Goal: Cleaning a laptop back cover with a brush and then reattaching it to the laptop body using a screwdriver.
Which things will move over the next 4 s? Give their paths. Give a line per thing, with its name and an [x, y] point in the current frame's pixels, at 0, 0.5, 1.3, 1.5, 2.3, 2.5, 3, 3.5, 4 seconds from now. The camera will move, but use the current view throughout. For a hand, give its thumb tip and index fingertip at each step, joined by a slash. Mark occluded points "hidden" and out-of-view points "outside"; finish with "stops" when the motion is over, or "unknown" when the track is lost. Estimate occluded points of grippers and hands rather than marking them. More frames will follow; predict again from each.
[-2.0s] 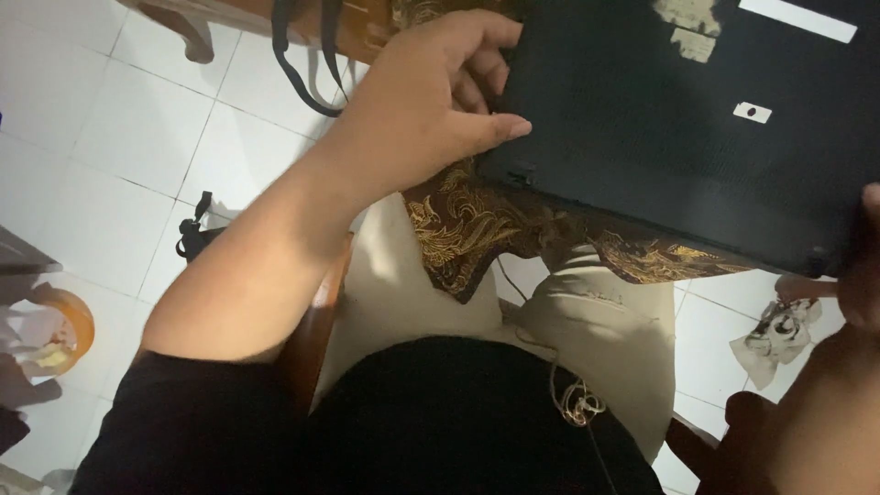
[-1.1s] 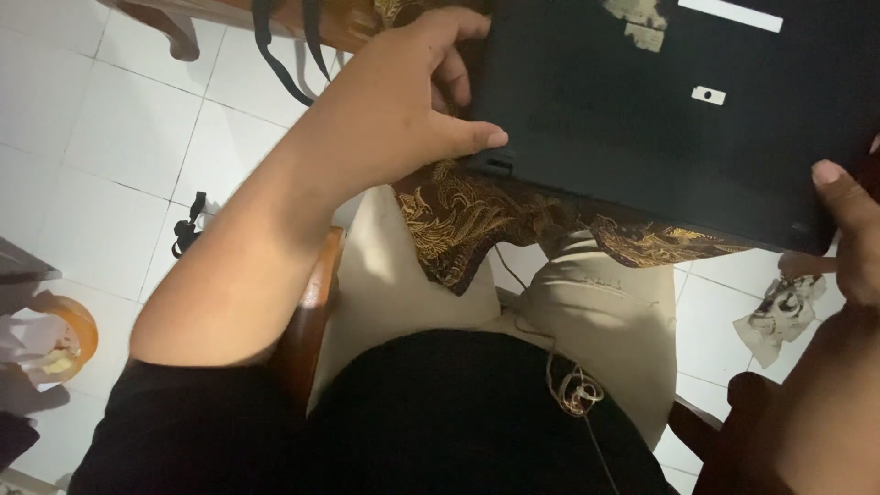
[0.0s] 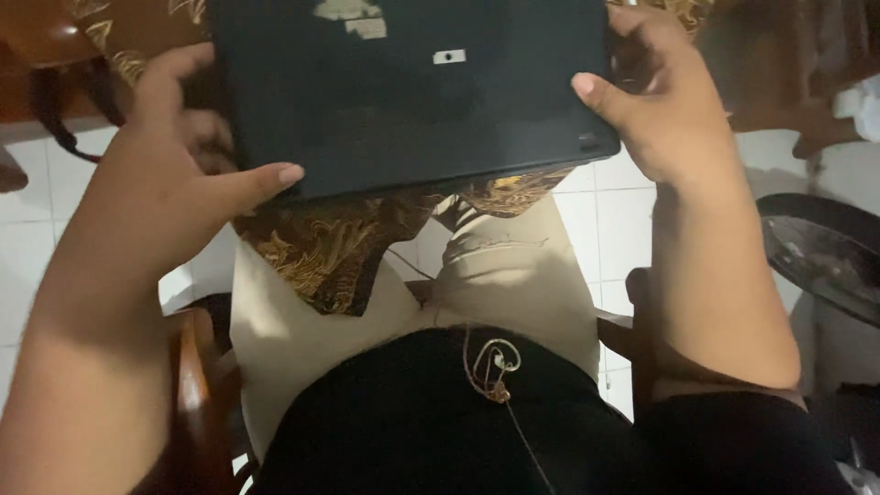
black laptop: [417, 58] [415, 62] [419, 58] [422, 60] [444, 72] [459, 78] [465, 90] [458, 71] [455, 71]
left hand: [295, 170]/[214, 56] [290, 173]/[218, 55] [298, 139]/[202, 50] [355, 72]/outside outside outside outside outside outside
right hand: [576, 81]/[594, 21] [588, 112]/[599, 33] [583, 112]/[587, 25] [580, 111]/outside [584, 87]/[591, 4] [600, 16]/[565, 28] [584, 42]/[591, 29] [601, 38]/[583, 34] [603, 39]/[590, 29]

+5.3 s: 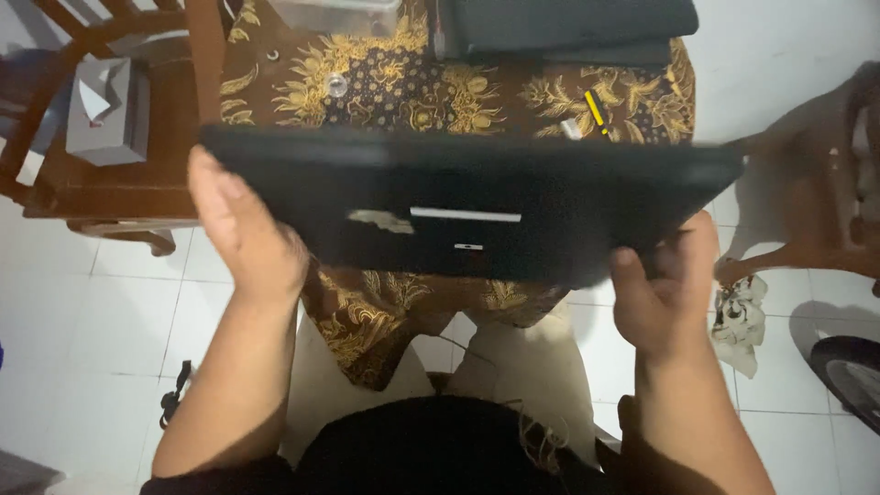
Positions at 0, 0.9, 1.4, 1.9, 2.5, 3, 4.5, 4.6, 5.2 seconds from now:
black laptop: [465, 206] [464, 221] [450, 235] [438, 212] [457, 164] [521, 135] [484, 188] [470, 175] [443, 209]
left hand: [230, 188]/[227, 150] [239, 225]/[280, 201] [230, 250]/[287, 216] [265, 236]/[311, 182] [185, 206]/[226, 193] unknown
right hand: [627, 242]/[644, 201] [671, 223]/[680, 196] [694, 221]/[695, 170] [644, 119]/[658, 202] [705, 170]/[725, 166] [607, 216]/[581, 185] outside/[805, 33] outside/[733, 38] [635, 227]/[615, 191]

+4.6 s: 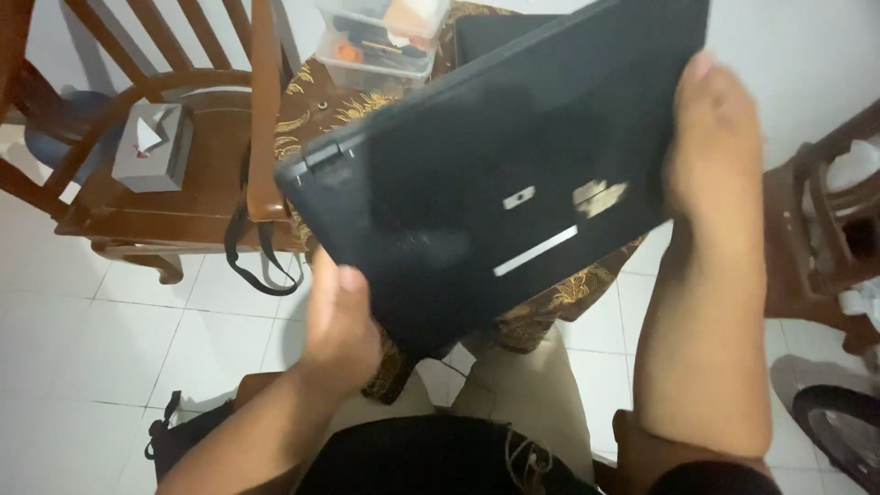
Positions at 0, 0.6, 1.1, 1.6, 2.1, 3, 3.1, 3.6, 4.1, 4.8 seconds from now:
black laptop: [502, 179] [477, 209] [473, 222] [490, 203] [481, 208] [458, 230] [458, 230] [460, 235] stops
left hand: [346, 269]/[353, 215] [283, 161]/[313, 144] [301, 134]/[328, 156] [367, 312]/[342, 199] [381, 277]/[366, 215] [387, 272]/[376, 239] [389, 271]/[378, 238] [392, 276]/[349, 239] [405, 286]/[364, 218] [457, 325]/[458, 266]
right hand: [705, 57]/[683, 98] [623, 233]/[605, 209] [567, 293]/[589, 216] [611, 267]/[605, 229] [586, 249]/[590, 220] [534, 258]/[571, 244] [533, 258]/[571, 243] [541, 267]/[573, 241] [461, 333]/[463, 256] [470, 329]/[465, 262]

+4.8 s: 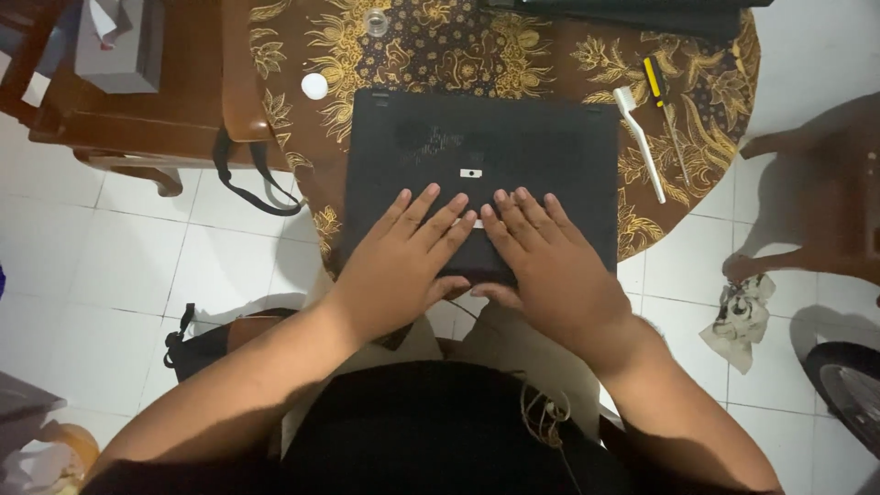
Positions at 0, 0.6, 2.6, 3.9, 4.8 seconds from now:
small clear round container: [377, 22] [377, 22] [415, 29] [480, 197] [476, 202]
left hand: [468, 285]/[475, 216] [432, 276]/[416, 189] [419, 41]/[411, 12] [480, 207]/[482, 180] [483, 208]/[469, 207]
right hand: [482, 288]/[483, 211] [533, 291]/[554, 203] [541, 290]/[562, 231] stops

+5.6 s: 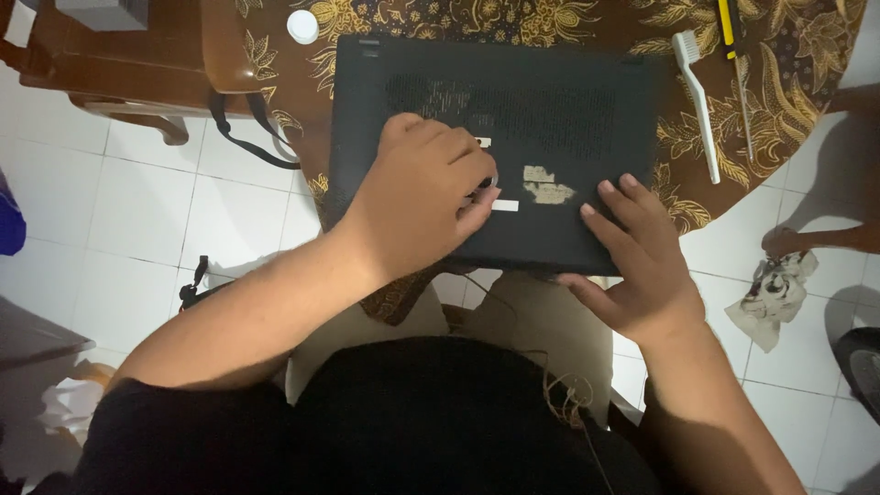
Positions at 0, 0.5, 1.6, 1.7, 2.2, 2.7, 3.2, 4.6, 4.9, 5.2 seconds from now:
small clear round container: [484, 182] [482, 187] [475, 199] [468, 206] [449, 208] [453, 212] [458, 217] [457, 212] [457, 197] [454, 194]
yellow and black screwdriver: [734, 65] [734, 65] [734, 65] [734, 65] [772, 50] [591, 232] [579, 238] [590, 159] [607, 148] [596, 141]
left hand: [488, 183]/[482, 190] [485, 185]/[479, 201] [485, 207]/[478, 191] [479, 207]/[471, 199] [460, 214]/[450, 203] [461, 199]/[458, 199] [463, 199]/[460, 198] [465, 214]/[455, 206] [458, 207]/[465, 185] [471, 221]/[466, 170]
right hand: [562, 281]/[586, 214] [561, 281]/[585, 215] [706, 159]/[754, 109] [737, 135]/[775, 101] [790, 85]/[784, 83] [512, 232]/[524, 226] [510, 227]/[517, 236] [543, 181]/[559, 185] [557, 171]/[567, 171] [550, 158]/[559, 164]

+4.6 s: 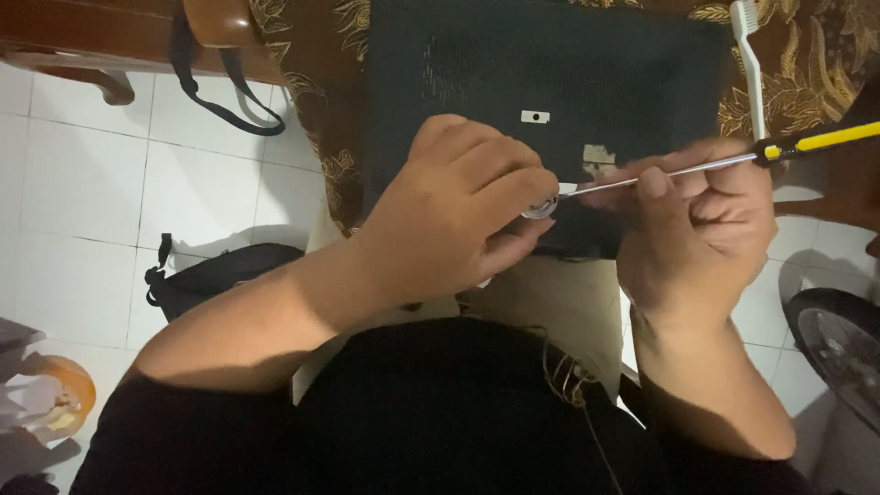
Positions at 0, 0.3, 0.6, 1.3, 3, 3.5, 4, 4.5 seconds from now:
small clear round container: [539, 205] [530, 185] [520, 181] [514, 183] hidden hidden hidden hidden
yellow and black screwdriver: [749, 157] [743, 140] [725, 130] [719, 133] [852, 135] outside outside [873, 295]
tiny screw: hidden [554, 192] [552, 181] [549, 181] [633, 170] [641, 216] [664, 231] [636, 222]
left hand: [543, 206]/[545, 200] [527, 195]/[544, 173] [538, 211]/[538, 154] [533, 183]/[526, 194] unknown
right hand: [652, 173]/[654, 175] [645, 158]/[658, 158] [638, 144]/[645, 150] [637, 145]/[641, 148] [743, 146]/[747, 138] [772, 187]/[776, 175] [795, 227]/[828, 222] [710, 253]/[719, 249]

